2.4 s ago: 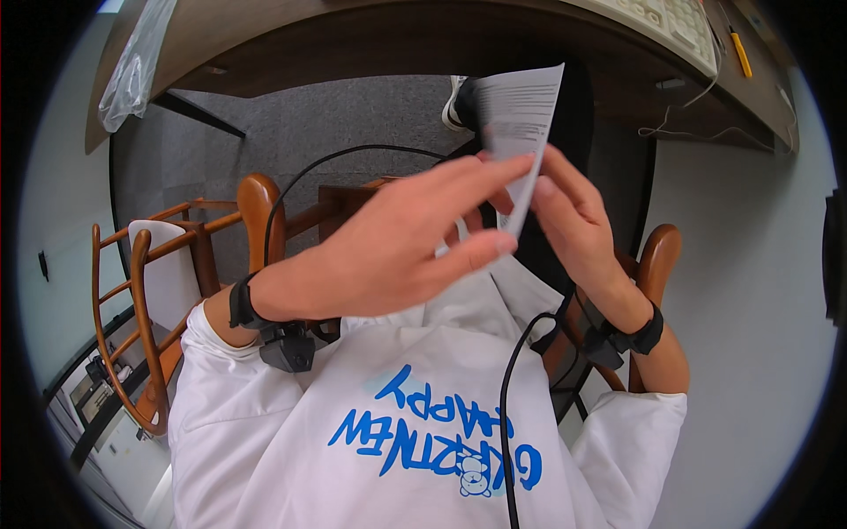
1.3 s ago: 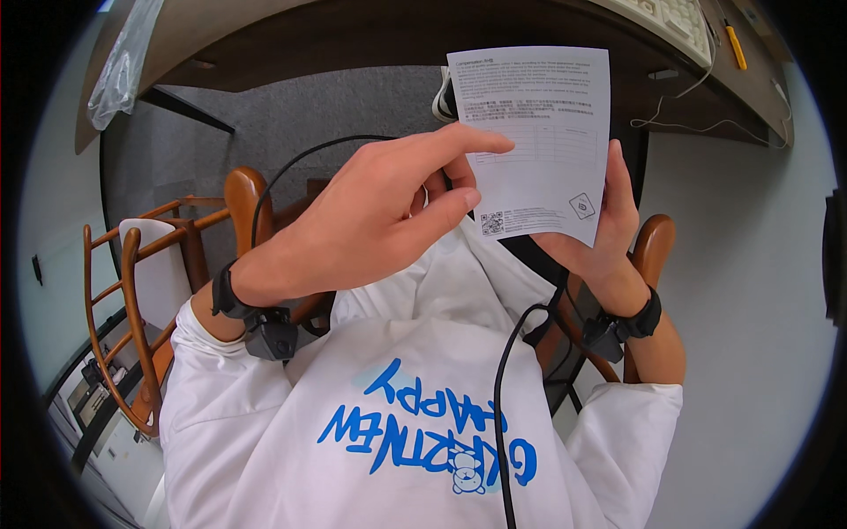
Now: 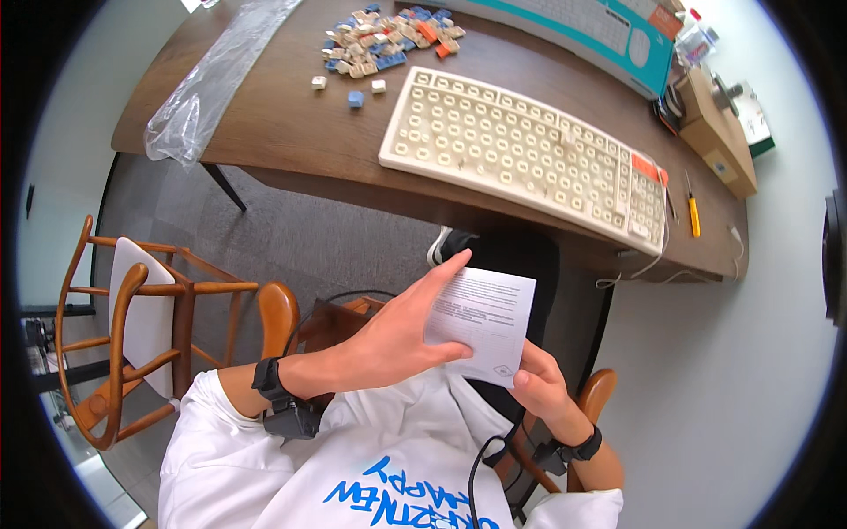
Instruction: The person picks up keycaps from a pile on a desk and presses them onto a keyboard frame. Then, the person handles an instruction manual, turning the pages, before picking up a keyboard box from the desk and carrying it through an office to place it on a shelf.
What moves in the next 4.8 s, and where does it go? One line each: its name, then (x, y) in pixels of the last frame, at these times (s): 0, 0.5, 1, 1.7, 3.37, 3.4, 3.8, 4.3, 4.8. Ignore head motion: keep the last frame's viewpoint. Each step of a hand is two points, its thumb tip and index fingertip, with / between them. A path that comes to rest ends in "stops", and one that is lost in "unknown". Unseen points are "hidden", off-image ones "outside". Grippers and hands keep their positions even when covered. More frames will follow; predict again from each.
white instruction manual: (479, 321) (237, 124) (216, 106) (227, 100) stops
teal Shipadoo keyboard box: (562, 24) (562, 24) (562, 24) outside outside outside hidden hidden (675, 320)
left hand: (461, 352)/(468, 251) (223, 129)/(206, 92) (207, 116)/(179, 93) (261, 100)/(239, 46) outside unknown
right hand: (514, 374)/(483, 330) (648, 197)/(629, 165) (636, 56)/(635, 80) (657, 78)/(669, 98) (734, 127)/(762, 113) (737, 132)/(764, 116) unknown

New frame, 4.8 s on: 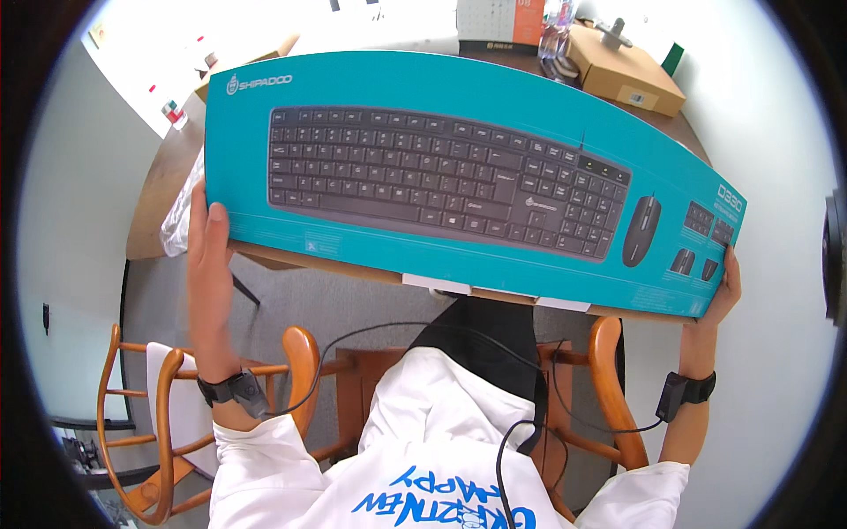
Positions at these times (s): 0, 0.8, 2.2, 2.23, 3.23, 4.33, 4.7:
teal Shipadoo keyboard box: (463, 179) (458, 222) (466, 234) (465, 234) (461, 224) stops
left hand: (212, 202)/(210, 173) (262, 227)/(249, 211) (291, 228)/(284, 220) (292, 228)/(284, 219) (301, 231)/(294, 219) (304, 247)/(288, 227) (307, 250)/(292, 231)
right hand: (728, 250)/(712, 234) (704, 260)/(686, 250) (693, 266)/(676, 258) (693, 266)/(676, 258) (700, 263)/(682, 253) (706, 241)/(690, 233) (708, 242)/(691, 233)

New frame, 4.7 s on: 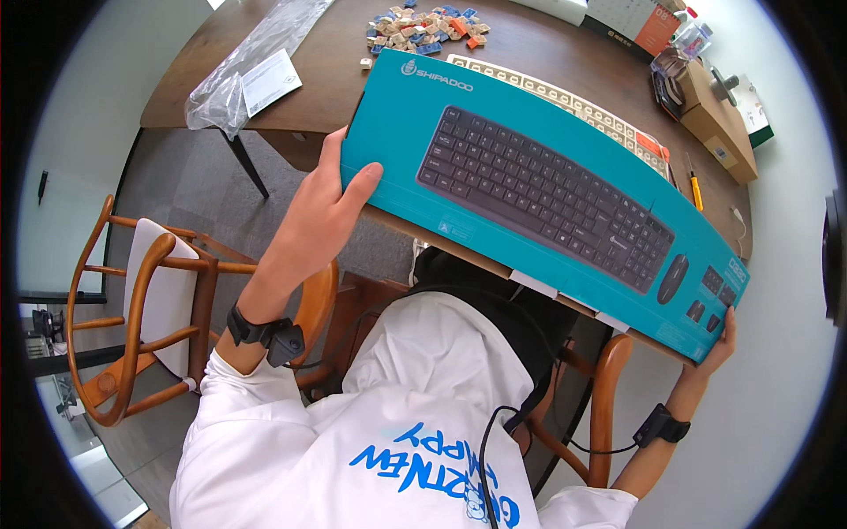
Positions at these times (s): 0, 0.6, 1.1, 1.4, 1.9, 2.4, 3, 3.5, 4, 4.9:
teal Shipadoo keyboard box: (553, 196) (562, 199) (562, 212) (565, 208) (586, 180) (575, 178) (788, 101) outside hidden hidden
left hand: (376, 164)/(355, 136) (373, 161)/(354, 141) (377, 165)/(361, 145) (370, 153)/(357, 130) (352, 66)/(336, 61) (233, 29)/(255, 40) unknown
right hand: (729, 310)/(718, 294) (731, 310)/(721, 294) (729, 311)/(720, 299) (725, 315)/(715, 302) (725, 328)/(714, 312) (723, 317)/(696, 288) unknown

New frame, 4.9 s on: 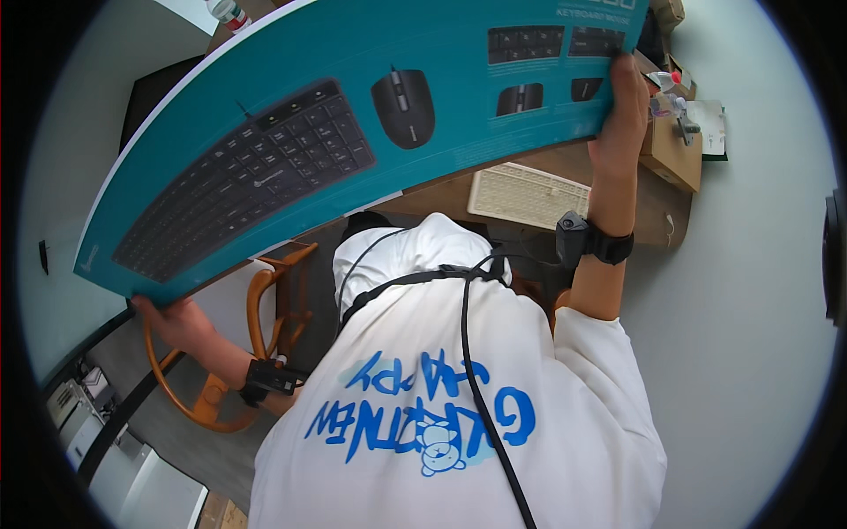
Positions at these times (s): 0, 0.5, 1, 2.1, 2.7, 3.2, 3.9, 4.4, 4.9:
white instruction manual: (356, 150) (356, 150) (350, 161) (380, 166) (340, 158) hidden hidden hidden hidden
teal Shipadoo keyboard box: (331, 132) (228, 153) (110, 231) (85, 178) (71, 164) (62, 177) (86, 164) (82, 144) (66, 217)
left hand: (140, 291)/(136, 281) (116, 328)/(120, 304) (129, 392)/(130, 372) (89, 297)/(96, 285) (61, 257)/(68, 251) (53, 252)/(60, 248) (79, 228)/(85, 231) (74, 184)/(78, 197) (69, 217)/(67, 229)
right hand: (621, 65)/(593, 37) (429, 38)/(417, 22) (352, 184)/(337, 174) (367, 170)/(366, 161) (318, 154)/(331, 143) (160, 123)/(162, 119) (121, 72)/(117, 76) (108, 79)/(102, 85) (88, 159)/(87, 168)

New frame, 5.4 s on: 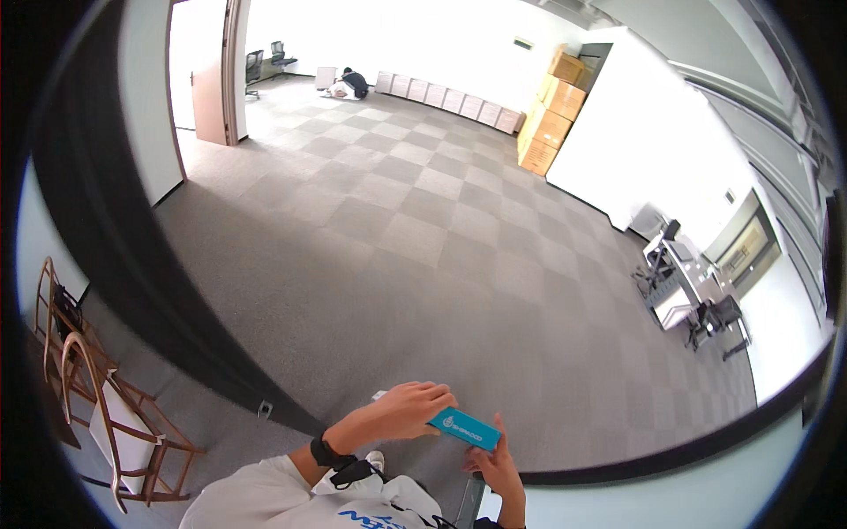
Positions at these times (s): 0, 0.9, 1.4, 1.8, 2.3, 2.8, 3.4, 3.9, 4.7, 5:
teal Shipadoo keyboard box: (457, 425) (324, 160) (318, 144) (280, 127) (249, 112) (244, 93) (222, 86) (217, 85) (201, 109) (178, 117)
left hand: (441, 431)/(452, 409) (336, 192)/(335, 186) (246, 147)/(239, 155) (213, 150)/(214, 162) (197, 127)/(196, 138) (201, 104)/(204, 112) (189, 97)/(190, 104) (192, 91)/(189, 97) (187, 116)/(183, 122) (172, 127)/(168, 133)
right hand: (474, 451)/(500, 419) (361, 174)/(359, 170) (372, 123)/(371, 116) (325, 103)/(323, 106) (292, 98)/(290, 105) (286, 82)/(284, 89) (259, 74)/(256, 79) (248, 74)/(244, 80) (224, 94)/(219, 99) (195, 99)/(190, 105)

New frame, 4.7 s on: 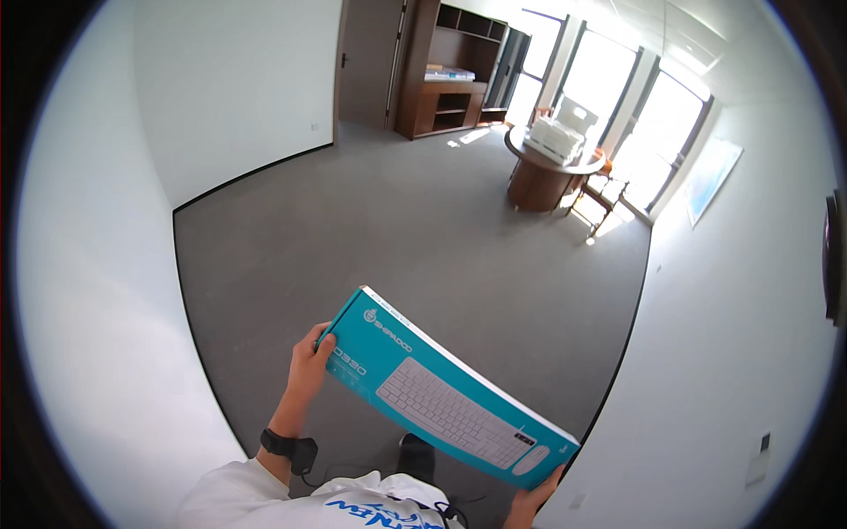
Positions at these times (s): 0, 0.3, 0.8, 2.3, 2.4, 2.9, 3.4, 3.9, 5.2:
teal Shipadoo keyboard box: (446, 399) (418, 317) (465, 202) (479, 119) (476, 117) (463, 113) (470, 105) (454, 95) (448, 108)
left hand: (329, 333)/(336, 328) (299, 281)/(304, 280) (375, 180)/(376, 188) (445, 106)/(440, 111) (445, 105)/(440, 110) (434, 105)/(432, 110) (450, 94)/(447, 98) (436, 90)/(434, 93) (454, 93)/(449, 95)
right hand: (567, 464)/(555, 449) (551, 365)/(537, 355) (548, 229)/(539, 228) (517, 132)/(513, 133) (513, 129)/(509, 129) (493, 120)/(489, 121) (498, 117)/(496, 118) (474, 100)/(472, 103) (460, 102)/(457, 104)

